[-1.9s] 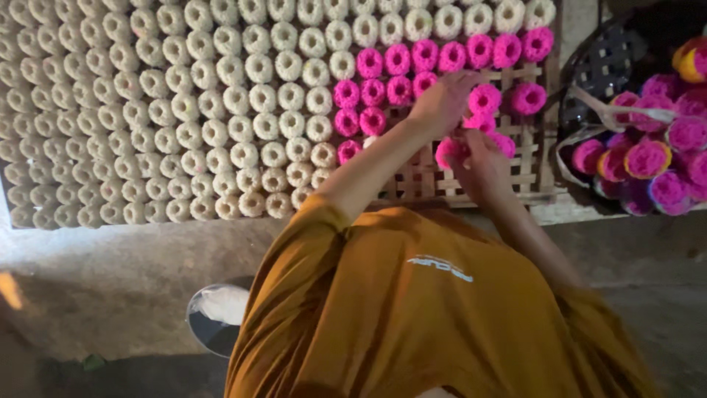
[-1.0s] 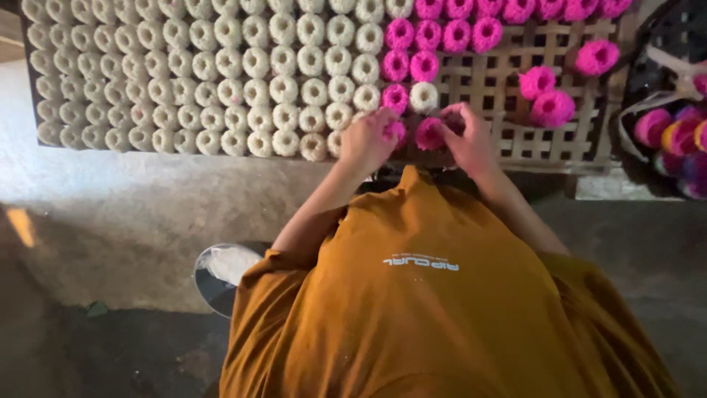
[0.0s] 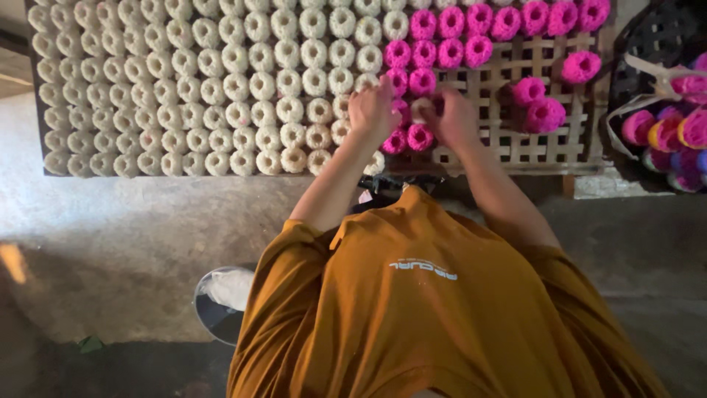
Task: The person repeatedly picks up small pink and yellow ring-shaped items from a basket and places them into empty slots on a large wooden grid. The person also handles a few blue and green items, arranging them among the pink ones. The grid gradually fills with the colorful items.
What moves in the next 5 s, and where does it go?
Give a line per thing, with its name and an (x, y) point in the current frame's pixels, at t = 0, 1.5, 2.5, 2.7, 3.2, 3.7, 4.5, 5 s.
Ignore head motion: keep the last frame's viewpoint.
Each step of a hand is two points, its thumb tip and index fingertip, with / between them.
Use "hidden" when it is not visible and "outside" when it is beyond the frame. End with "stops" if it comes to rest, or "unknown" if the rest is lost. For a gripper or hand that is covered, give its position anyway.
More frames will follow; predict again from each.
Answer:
pink ring: (528, 92) (528, 92) (390, 174) (396, 174) (389, 171) (361, 179) stops
pink ring: (544, 115) (532, 133) (428, 183) (425, 184) (413, 188) stops
pink ring: (581, 67) (581, 67) (581, 67) (581, 67) (581, 67) (536, 86) (491, 80) (471, 83)
pink ring: hidden hidden (543, 142) (543, 142) (543, 142) (510, 155) (449, 89) (439, 86)
left hand: (394, 113)/(387, 94) (472, 123)/(472, 114) (388, 166)/(380, 152) (395, 168)/(385, 155) (396, 159)/(392, 148) (492, 155)/(501, 133) (446, 85)/(444, 70) (433, 81)/(429, 78)
right hand: (421, 108)/(433, 96) (522, 135)/(534, 125) (428, 164)/(434, 150) (425, 162)/(434, 151) (456, 145)/(460, 129) (536, 85)/(546, 74) (492, 76)/(511, 60) (467, 81)/(482, 69)

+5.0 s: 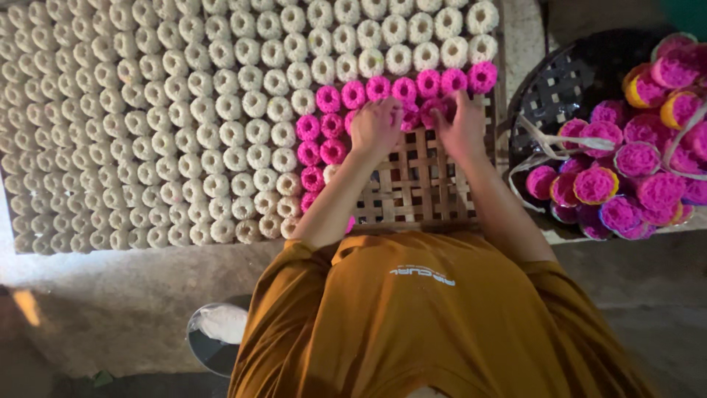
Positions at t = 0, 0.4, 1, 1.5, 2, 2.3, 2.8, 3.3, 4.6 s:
pink ring: (408, 116) (400, 121) (385, 128) (383, 124) (414, 130) stops
yellow plastic mold cup: (595, 185) (595, 185) (595, 185) (595, 185) (595, 185) (590, 191) (584, 198) (504, 194) (454, 262)
green plastic mold cup: hidden hidden hidden hidden hidden hidden hidden (607, 160) (520, 149)
pink ring: hidden hidden hidden hidden hidden hidden (542, 179) (473, 154) hidden
left hand: (401, 112)/(398, 109) (392, 111)/(389, 103) (383, 126)/(382, 114) (387, 134)/(383, 115) (394, 139)/(381, 121) (428, 161)/(425, 142) (532, 200)/(531, 153) (485, 162)/(463, 125) (433, 187)/(425, 168)
right hand: (433, 111)/(445, 99) (429, 120)/(439, 104) (410, 131)/(405, 116) (428, 121)/(431, 109) (448, 127)/(453, 116) (589, 153)/(597, 145) (580, 142)/(572, 130) (600, 159)/(604, 142) (505, 167)/(532, 132)

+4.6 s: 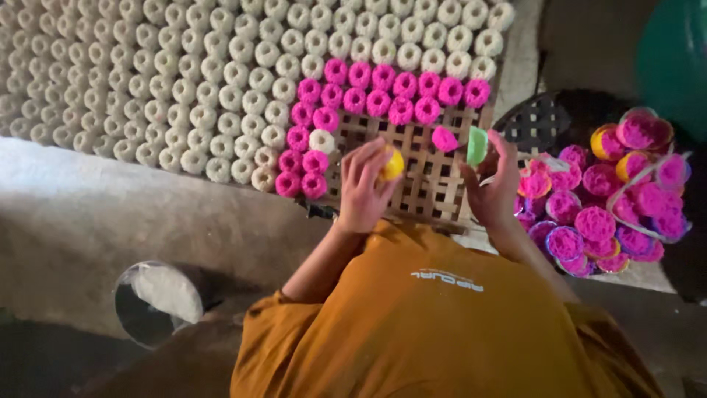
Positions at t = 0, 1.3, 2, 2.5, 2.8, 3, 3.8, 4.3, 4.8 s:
yellow plastic mold cup: (534, 182) hidden (433, 158) (429, 172) (435, 161) (442, 170) hidden hidden hidden
pink plastic mold cup: hidden hidden (393, 179) (394, 173) (400, 174) (390, 174) (411, 206) (435, 174) hidden
pink ring: hidden hidden hidden hidden hidden hidden (412, 211) (433, 178) (402, 186)
left hand: (390, 165)/(387, 143) (464, 193)/(474, 155) (396, 197)/(402, 157) (402, 182)/(397, 159) (410, 180)/(400, 157) (403, 180)/(391, 152) (408, 181)/(423, 200) (347, 152)/(354, 152) (368, 150)/(366, 142)
right hand: (460, 161)/(490, 131) (489, 172)/(479, 153) (432, 171)/(438, 154) (430, 193)/(434, 167) (430, 180)/(444, 161) (443, 185)/(457, 164) (424, 210)/(420, 194) (436, 191)/(454, 175) (592, 58)/(649, 46)

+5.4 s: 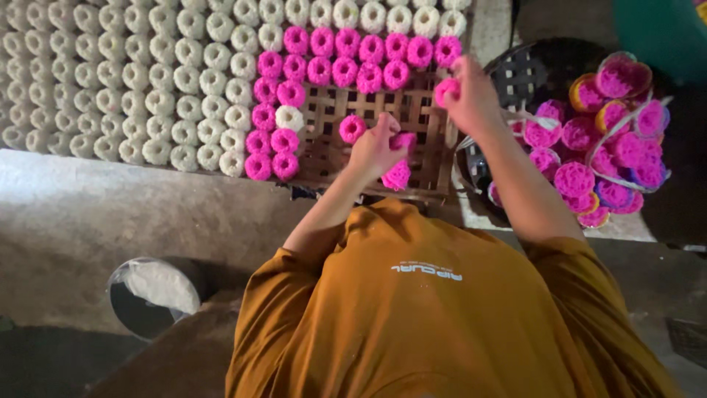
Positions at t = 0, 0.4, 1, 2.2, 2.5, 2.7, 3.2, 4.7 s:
pink ring: (352, 129) (352, 129) (352, 129) (343, 132) (344, 142) (315, 123) (308, 123) (307, 131)
pink ring: (446, 93) (460, 83) (462, 84) (434, 109) stops
pink ring: (402, 143) (424, 90) (436, 84) (408, 108) stops
pink ring: (395, 175) (395, 175) (395, 175) (395, 175) (385, 189) (397, 166) (339, 120) (332, 133)
left hand: (407, 141)/(395, 126) (428, 98)/(427, 80) (424, 79)/(423, 73) (341, 130)/(334, 114) (345, 140)/(334, 125) (317, 121)/(306, 107) (314, 119)/(310, 107) (412, 166)/(401, 143)
right hand: (444, 88)/(455, 70) (459, 77)/(474, 61) (459, 78)/(470, 67) (463, 133)/(455, 115) (381, 203)/(380, 182) (388, 178)/(388, 156) (342, 115)/(346, 112) (524, 140)/(539, 121)

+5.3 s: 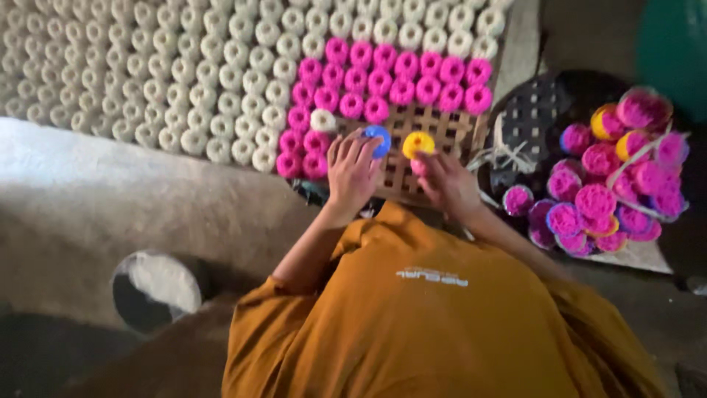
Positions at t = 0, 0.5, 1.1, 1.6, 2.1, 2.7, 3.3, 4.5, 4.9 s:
blue plastic mold cup: (377, 140) (378, 140) (405, 128) (393, 137) (399, 142) hidden hidden hidden hidden
yellow plastic mold cup: (419, 145) (423, 148) (420, 133) (408, 133) (414, 142) hidden hidden hidden hidden
pink plastic mold cup: (421, 166) (426, 172) (430, 155) (444, 147) (457, 149) hidden hidden hidden hidden
pink ring: (411, 147) (371, 151) (371, 151) (371, 151) (371, 151) (371, 151) (363, 142) (375, 110) hidden
pink ring: hidden hidden hidden (419, 139) (419, 139) (419, 139) (386, 138) (403, 115) (399, 118)
pink ring: hidden hidden hidden hidden (426, 153) (426, 153) (426, 153) (426, 153) (424, 126)
left hand: (374, 161)/(376, 139) (384, 155)/(378, 127) (418, 142)/(417, 122) (415, 147)/(402, 110) (426, 154)/(407, 117) (379, 139)/(374, 108) (371, 149)/(358, 131) (377, 104)/(374, 95) (388, 127)/(394, 117)
right hand: (419, 181)/(420, 148) (422, 173)/(431, 144) (430, 171)/(433, 134) (429, 166)/(446, 139) (449, 160)/(472, 137) (635, 77)/(666, 59) (394, 137)/(402, 124) (417, 124)/(421, 111) (429, 127)/(436, 115)

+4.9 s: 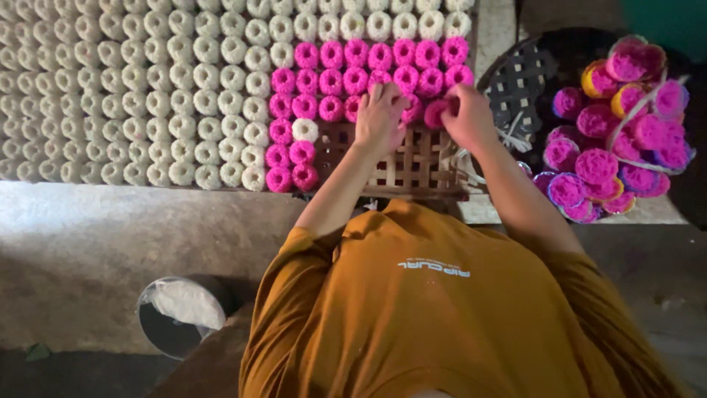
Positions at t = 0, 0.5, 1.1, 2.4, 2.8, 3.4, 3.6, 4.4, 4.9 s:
pink ring: (437, 114) (429, 103) (429, 103) (418, 101) (418, 102) (423, 106) (441, 108) stops
pink ring: (569, 102) (569, 102) hidden (449, 97) (437, 107) (450, 105) (469, 103) (484, 106) (484, 106)
pale green mold cups: hidden hidden hidden hidden hidden hidden hidden (516, 137) (394, 132)
red mold cup with pink filling: hidden hidden hidden hidden hidden hidden hidden (580, 159) (543, 153)
left hand: (399, 120)/(404, 108) (392, 116)/(403, 99) (410, 114)/(416, 103) (414, 102)/(408, 85) (412, 103)/(406, 93) (411, 105)/(408, 91) (415, 95)/(413, 92) (512, 132)/(505, 129) (402, 158)/(399, 134)
right hand: (441, 112)/(446, 98) (462, 98)/(468, 77) (558, 109)/(564, 87) (474, 85)/(484, 80) (436, 118)/(445, 108) (443, 99)/(454, 91) (470, 99)/(480, 84) (576, 171)/(578, 146) (553, 158)/(553, 134)

